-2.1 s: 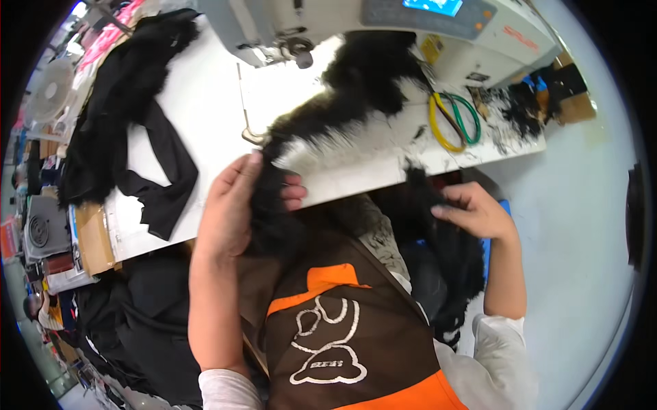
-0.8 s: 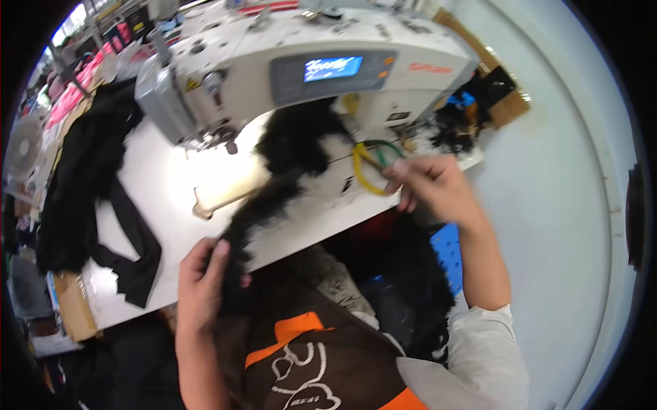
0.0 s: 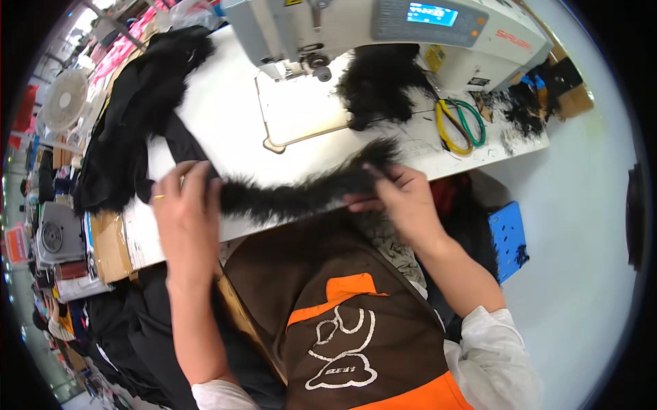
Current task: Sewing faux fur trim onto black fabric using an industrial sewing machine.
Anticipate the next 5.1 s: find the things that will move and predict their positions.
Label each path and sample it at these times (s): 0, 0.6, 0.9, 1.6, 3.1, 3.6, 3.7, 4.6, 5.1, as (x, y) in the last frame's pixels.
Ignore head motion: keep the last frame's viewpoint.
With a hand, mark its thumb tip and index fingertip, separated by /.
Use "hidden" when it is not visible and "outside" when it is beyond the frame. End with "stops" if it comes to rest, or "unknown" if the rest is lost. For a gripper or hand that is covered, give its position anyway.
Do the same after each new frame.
black faux fur strip: (287, 200) (265, 216) (278, 208) (298, 191) (317, 206) (314, 204) (314, 204) (310, 195) (377, 100)
left hand: (211, 185)/(204, 164) (345, 201)/(358, 182) (350, 189)/(370, 167) (364, 191)/(378, 171) (236, 249)/(228, 231) (228, 235)/(222, 227) (228, 234)/(222, 227) (231, 216)/(225, 215) (335, 128)/(338, 133)
right hand: (369, 168)/(355, 168) (378, 210)/(380, 180) (396, 201)/(399, 170) (386, 216)/(389, 168) (415, 203)/(415, 168) (418, 204)/(418, 173) (417, 205)/(417, 171) (403, 168)/(411, 156) (460, 145)/(464, 113)

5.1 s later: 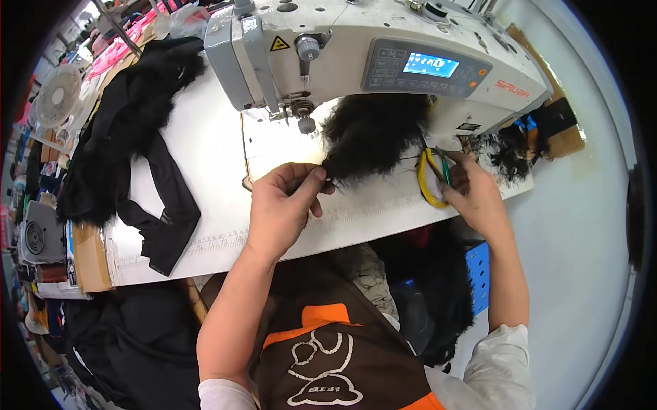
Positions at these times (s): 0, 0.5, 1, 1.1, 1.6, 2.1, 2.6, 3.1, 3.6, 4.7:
black faux fur strip: (364, 143) (362, 141) (363, 139) (360, 137) (367, 142) (364, 149) (364, 149) (364, 145) (335, 183) (286, 196)
yellow and green handled scissors: (433, 169) (407, 244) (379, 232) (375, 228) (374, 223) (481, 231) (491, 156) (493, 167) stops
left hand: (319, 172)/(322, 175) (314, 172)/(315, 173) (309, 169)/(313, 173) (310, 170)/(314, 174) (309, 173)/(312, 177) (263, 283)/(261, 276) (297, 286)/(293, 278) (344, 199)/(339, 182) (321, 246)/(312, 243) (262, 198)/(261, 177)
right hand: (443, 191)/(451, 158) (401, 262)/(391, 243) (368, 245)/(367, 237) (364, 243)/(364, 234) (360, 234)/(360, 229) (471, 229)/(475, 220) (487, 155)/(499, 147) (368, 170)/(368, 188) (329, 128)/(320, 131) (332, 187)/(308, 163)

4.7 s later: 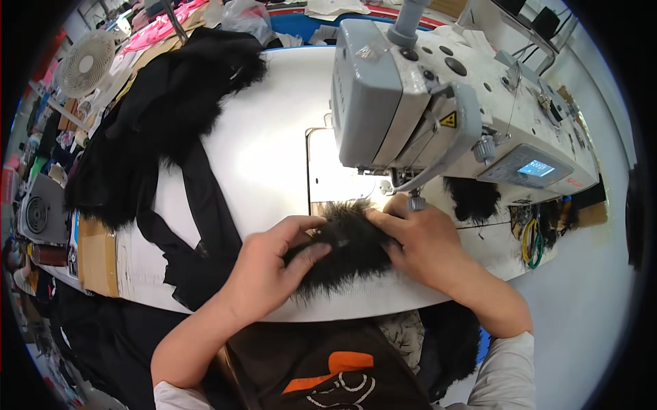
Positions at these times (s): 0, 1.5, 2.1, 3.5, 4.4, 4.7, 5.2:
black faux fur strip: (347, 251) (355, 247) (354, 251) (361, 255) (355, 239) stops
left hand: (320, 249)/(321, 224) (335, 224)/(348, 211) (333, 227)/(343, 216) (346, 221)/(351, 200) (338, 206)/(334, 197) (333, 202)/(326, 194) (325, 211)/(327, 199)
right hand: (389, 244)/(371, 215) (386, 221)/(373, 212) (365, 225)/(354, 210) (362, 224)/(357, 211) (379, 217)/(379, 202) (383, 214)/(382, 200) (380, 198)/(372, 186)

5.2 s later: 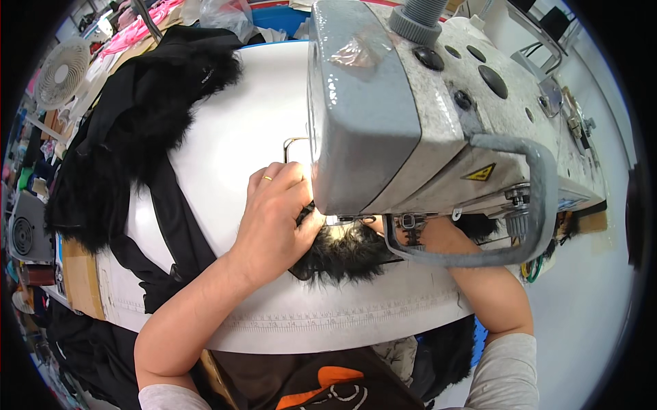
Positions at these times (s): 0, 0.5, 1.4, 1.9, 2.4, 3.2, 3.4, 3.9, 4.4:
black faux fur strip: (342, 254) (343, 248) (344, 268) (347, 268) (453, 271) (513, 248) stops
black faux fur strip: hidden hidden hidden hidden hidden (446, 225) (438, 221) (332, 282) (310, 273)
left hand: (310, 228)/(312, 215) (314, 206)/(311, 200) (325, 247)/(319, 236) (321, 250)/(318, 241) (310, 245)/(311, 227) (374, 270)/(387, 243) (374, 279)/(394, 242) (270, 297)/(265, 268) (193, 283)/(182, 274)
right hand: (371, 211)/(362, 196) (373, 208)/(360, 187) (359, 239)/(360, 228) (377, 245)/(377, 225) (486, 253)/(489, 245) (446, 216)/(454, 210) (394, 274)/(401, 261) (393, 273)/(364, 249) (422, 276)/(422, 252)

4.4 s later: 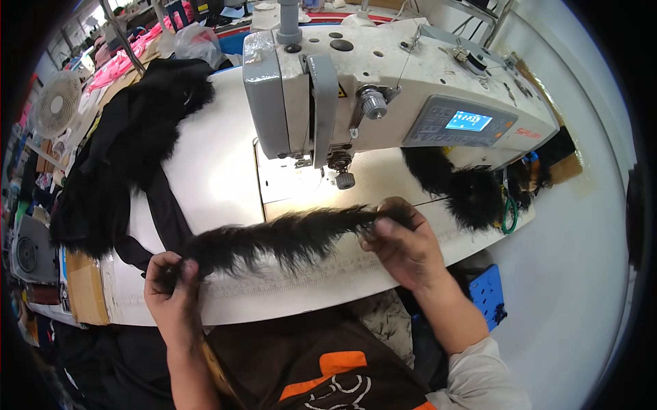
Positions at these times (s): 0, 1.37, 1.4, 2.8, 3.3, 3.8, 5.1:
black faux fur strip: (282, 236) (316, 241) (316, 241) (318, 245) (316, 242) (317, 242) (315, 235)
left hand: (187, 264)/(177, 259) (289, 214)/(296, 200) (290, 213)/(296, 199) (294, 211)/(293, 203) (289, 216)/(293, 203) (296, 211)/(292, 203) (284, 205)/(284, 191)
right hand: (381, 225)/(378, 206) (334, 212)/(314, 193) (334, 214)/(313, 194) (317, 209)/(313, 197) (329, 208)/(327, 202) (318, 204)/(318, 195) (332, 206)/(331, 190)

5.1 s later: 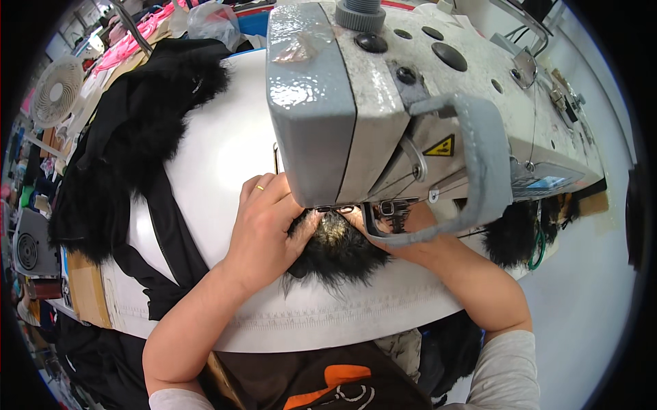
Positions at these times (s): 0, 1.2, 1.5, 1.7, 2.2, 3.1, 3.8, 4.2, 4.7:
black faux fur strip: (337, 249) (344, 237) (341, 238) (340, 236) (339, 270) (372, 260) (517, 232) stops
black faux fur strip: hidden hidden hidden hidden hidden hidden (441, 180) (416, 221) (384, 204)
left hand: (308, 224)/(309, 208) (313, 208)/(302, 204) (315, 212)/(306, 205) (314, 211)/(297, 208) (319, 255)/(314, 237) (303, 246)/(296, 229) (317, 257)/(326, 251) (382, 242)/(371, 207) (363, 230)/(370, 221)
right hand: (359, 221)/(360, 202) (360, 214)/(360, 187) (362, 209)/(362, 199) (356, 209)/(353, 186) (355, 236)/(349, 228) (413, 240)/(409, 222) (454, 171)/(451, 162) (414, 236)/(408, 216) (404, 215)/(396, 177)

